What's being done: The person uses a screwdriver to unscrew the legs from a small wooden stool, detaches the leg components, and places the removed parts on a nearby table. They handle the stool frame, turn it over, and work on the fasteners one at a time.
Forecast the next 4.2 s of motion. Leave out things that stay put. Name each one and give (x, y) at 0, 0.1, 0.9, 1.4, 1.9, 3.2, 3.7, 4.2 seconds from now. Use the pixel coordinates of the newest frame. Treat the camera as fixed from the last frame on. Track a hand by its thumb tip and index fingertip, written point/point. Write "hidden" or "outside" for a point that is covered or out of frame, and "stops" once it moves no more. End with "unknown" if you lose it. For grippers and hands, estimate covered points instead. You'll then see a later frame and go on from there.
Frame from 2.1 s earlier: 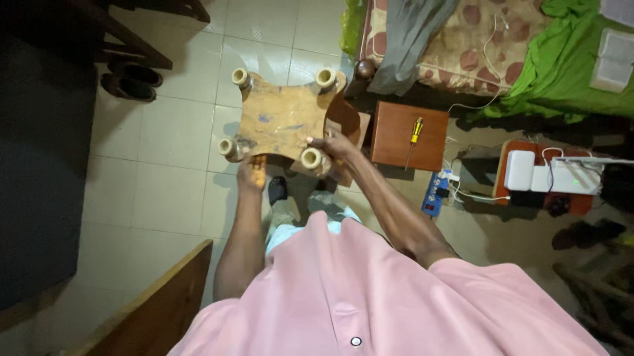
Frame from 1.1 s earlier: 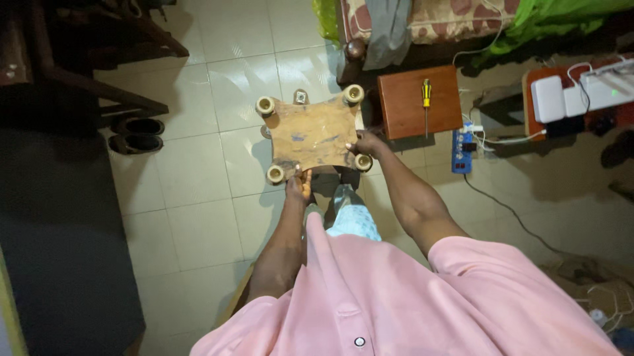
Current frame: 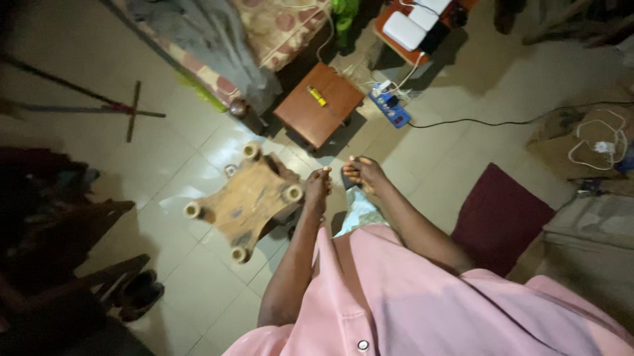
yellow and black screwdriver: (320, 99) (320, 99) (320, 99) (367, 30) (376, 28) (292, 239) (287, 242) (255, 256)
short round stool leg: (241, 254) (241, 254) (241, 254) (241, 254) (241, 254) (241, 254) (275, 220) (308, 186)
left hand: (327, 168)/(330, 170) (334, 164)/(336, 168) (370, 106)/(373, 110) (375, 110)/(376, 113) (371, 95)/(358, 97) (308, 215)/(300, 213) (301, 227)/(289, 218) (286, 210)/(283, 197)
right hand: (350, 157)/(347, 164) (353, 152)/(351, 161) (370, 81)/(373, 80) (365, 84)/(368, 80) (377, 92)/(376, 88) (324, 217)/(320, 213) (303, 207)/(289, 194) (280, 212)/(273, 197)

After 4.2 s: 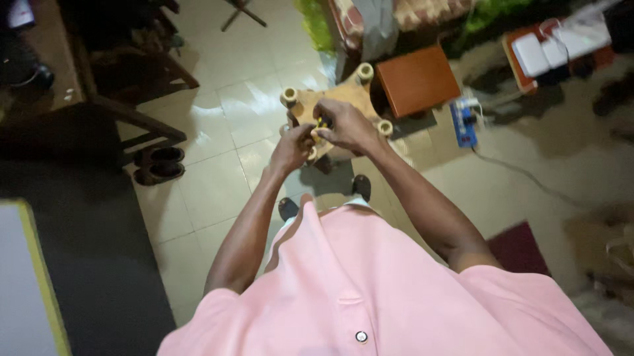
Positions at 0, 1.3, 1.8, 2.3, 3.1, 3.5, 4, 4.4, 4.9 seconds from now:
yellow and black screwdriver: (321, 125) (325, 130) (321, 131) (323, 133) (318, 131) (313, 134) (300, 135) (293, 132) (286, 122)
left hand: (309, 143)/(315, 129) (324, 141)/(322, 129) (321, 141)/(321, 129) (321, 141)/(321, 132) (316, 147)/(313, 135) (315, 148)/(315, 137) (305, 152)/(302, 129) (304, 148)/(296, 136) (307, 160)/(299, 160)
right hand: (317, 133)/(320, 115) (328, 138)/(325, 125) (327, 137)/(323, 127) (329, 139)/(324, 128) (313, 139)/(321, 126) (309, 140)/(319, 130) (299, 142)/(302, 130) (291, 136)/(289, 124) (281, 132)/(286, 119)

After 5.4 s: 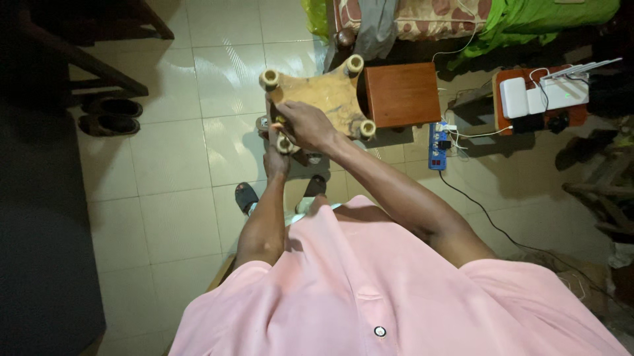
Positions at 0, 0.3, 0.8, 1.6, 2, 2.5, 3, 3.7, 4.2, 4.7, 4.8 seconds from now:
yellow and black screwdriver: (280, 121) (284, 129) (276, 147) (273, 134) (269, 135) (261, 142) (257, 146) (261, 150) (262, 148) (259, 142) (259, 142)
short round stool leg: (284, 144) (282, 147) hidden hidden hidden hidden (262, 161) (269, 163) stops
left hand: (286, 149)/(275, 132) (288, 153)/(272, 143) (286, 158)/(276, 137) (278, 144)/(272, 122) (274, 142)/(272, 125) (269, 145)/(262, 135) (265, 153)/(255, 133) stops
right hand: (276, 127)/(281, 114) (283, 137)/(286, 125) (276, 154)/(276, 140) (273, 140)/(277, 130) (275, 140)/(275, 132) (271, 144)/(254, 133) (262, 152)/(254, 139) (260, 158)/(255, 140) (267, 156)/(263, 139) (259, 150)/(264, 132) (259, 151)/(263, 134)

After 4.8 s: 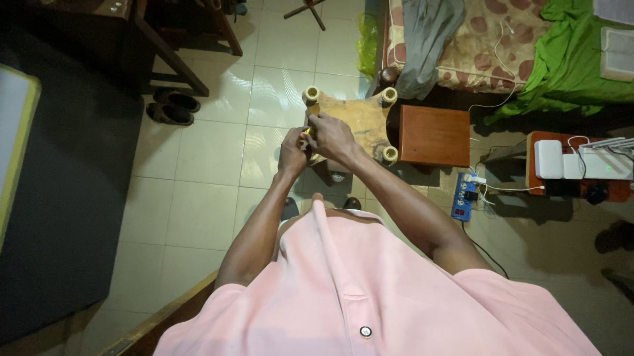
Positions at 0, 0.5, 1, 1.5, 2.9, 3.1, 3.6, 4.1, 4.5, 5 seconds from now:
right hand: (306, 137)/(313, 124) (312, 139)/(306, 126) (316, 134)/(310, 123) (312, 134)/(308, 116) (310, 134)/(312, 124) (320, 138)/(312, 123) (311, 137)/(315, 125) (323, 133)/(309, 121) (311, 138)/(312, 121) (315, 132)/(311, 119)

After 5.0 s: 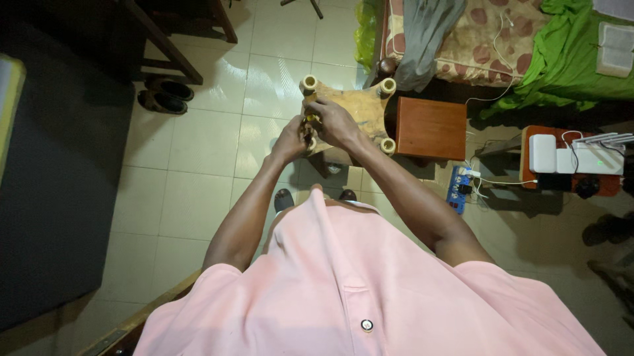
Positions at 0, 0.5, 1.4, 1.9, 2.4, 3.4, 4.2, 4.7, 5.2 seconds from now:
yellow and black screwdriver: (311, 119) (314, 118) (309, 121) (328, 136) (353, 142) (366, 118) (353, 111) stops
short round stool leg: (310, 144) (313, 146) hidden hidden (328, 138) hidden (321, 131) (314, 135) (320, 129)
left hand: (308, 133)/(309, 119) (311, 135)/(308, 119) (314, 148)/(310, 125) (330, 143)/(332, 129) (325, 151)/(331, 128) (328, 130)/(319, 103) (330, 127)/(327, 120) (306, 126)/(302, 119) (300, 133)/(295, 121)
right hand: (313, 123)/(308, 109) (314, 127)/(309, 107) (317, 130)/(308, 112) (332, 142)/(337, 137) (356, 152)/(355, 139) (351, 131)/(363, 126) (341, 123)/(355, 126) (318, 136)/(325, 115) (317, 136)/(318, 122)

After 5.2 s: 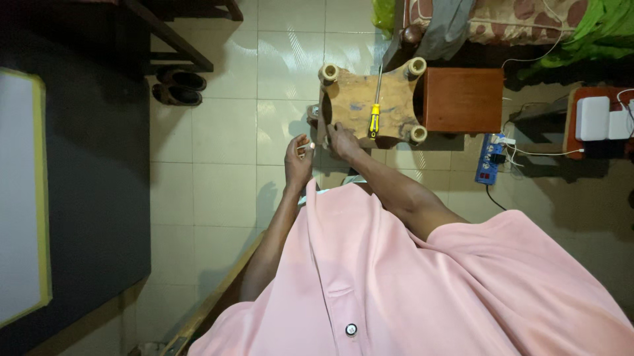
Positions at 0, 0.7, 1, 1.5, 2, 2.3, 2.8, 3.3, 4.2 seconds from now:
short round stool leg: (332, 134) (324, 129) (330, 128) (327, 120) (338, 134) (335, 133) (299, 143) (234, 199) (73, 205)
left hand: (311, 147)/(305, 136) (326, 130)/(328, 121) (325, 125)/(328, 118) (325, 122)/(318, 108) (339, 141)/(339, 125) (341, 148)/(332, 116) (306, 138)/(298, 129) (222, 196)/(225, 192) (61, 194)/(80, 191)
right hand: (330, 142)/(328, 128) (327, 144)/(326, 116) (331, 143)/(332, 112) (354, 118)/(345, 117) (348, 118)/(335, 120) (343, 119)/(331, 122) (329, 136)/(321, 142) (237, 187)/(241, 192) (75, 205)/(81, 208)

